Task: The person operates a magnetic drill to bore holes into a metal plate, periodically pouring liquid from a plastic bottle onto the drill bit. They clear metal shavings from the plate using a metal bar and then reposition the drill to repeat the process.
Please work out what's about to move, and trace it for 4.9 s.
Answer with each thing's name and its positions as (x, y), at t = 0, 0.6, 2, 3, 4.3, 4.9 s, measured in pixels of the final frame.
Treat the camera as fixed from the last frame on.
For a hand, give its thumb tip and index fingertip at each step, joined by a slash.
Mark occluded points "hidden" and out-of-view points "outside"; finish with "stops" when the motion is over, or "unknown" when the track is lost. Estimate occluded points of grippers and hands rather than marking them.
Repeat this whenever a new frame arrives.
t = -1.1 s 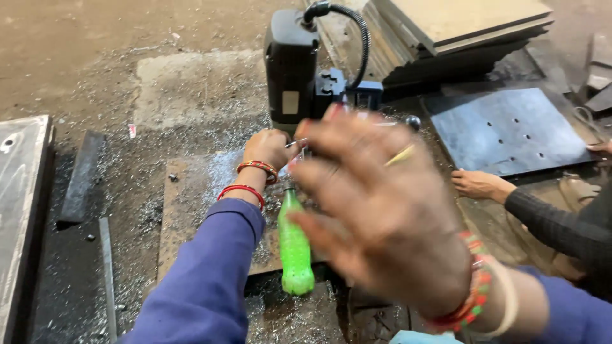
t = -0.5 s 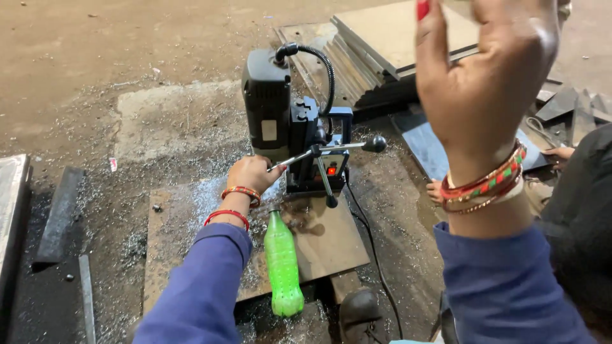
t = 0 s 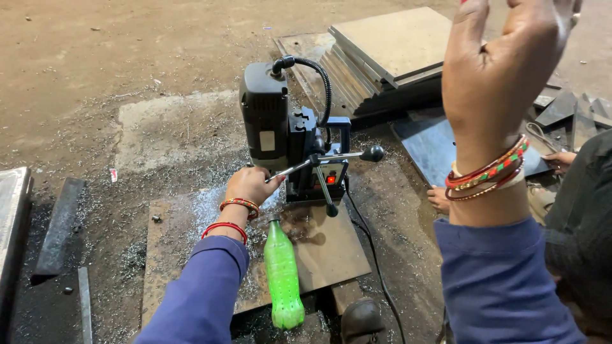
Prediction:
right hand: (485, 22)/(493, 6) (361, 118)/(379, 118) (344, 154)/(354, 162) (345, 152)/(357, 158) (345, 134)/(353, 134) (279, 277)/(293, 270)

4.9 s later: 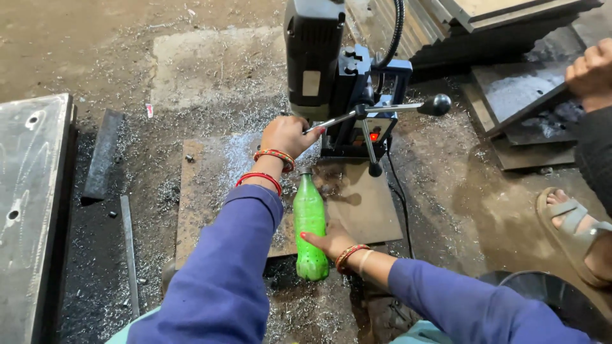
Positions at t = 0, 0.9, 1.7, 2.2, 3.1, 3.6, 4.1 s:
green plastic bottle: (310, 227) (311, 229) (313, 229) (312, 230) (313, 226) (320, 214) (320, 214)
left hand: (324, 129)/(304, 134) (324, 130)/(301, 137) (325, 130)/(302, 139) (325, 131)/(305, 138) (324, 134)/(302, 141) (310, 137)/(296, 139) (301, 135)/(285, 141)
right hand: (303, 235)/(316, 230) (300, 230)/(311, 226) (302, 230)/(319, 228) (301, 230)/(312, 228) (303, 233)/(321, 229) (311, 198)/(326, 185) (381, 96)/(394, 93)

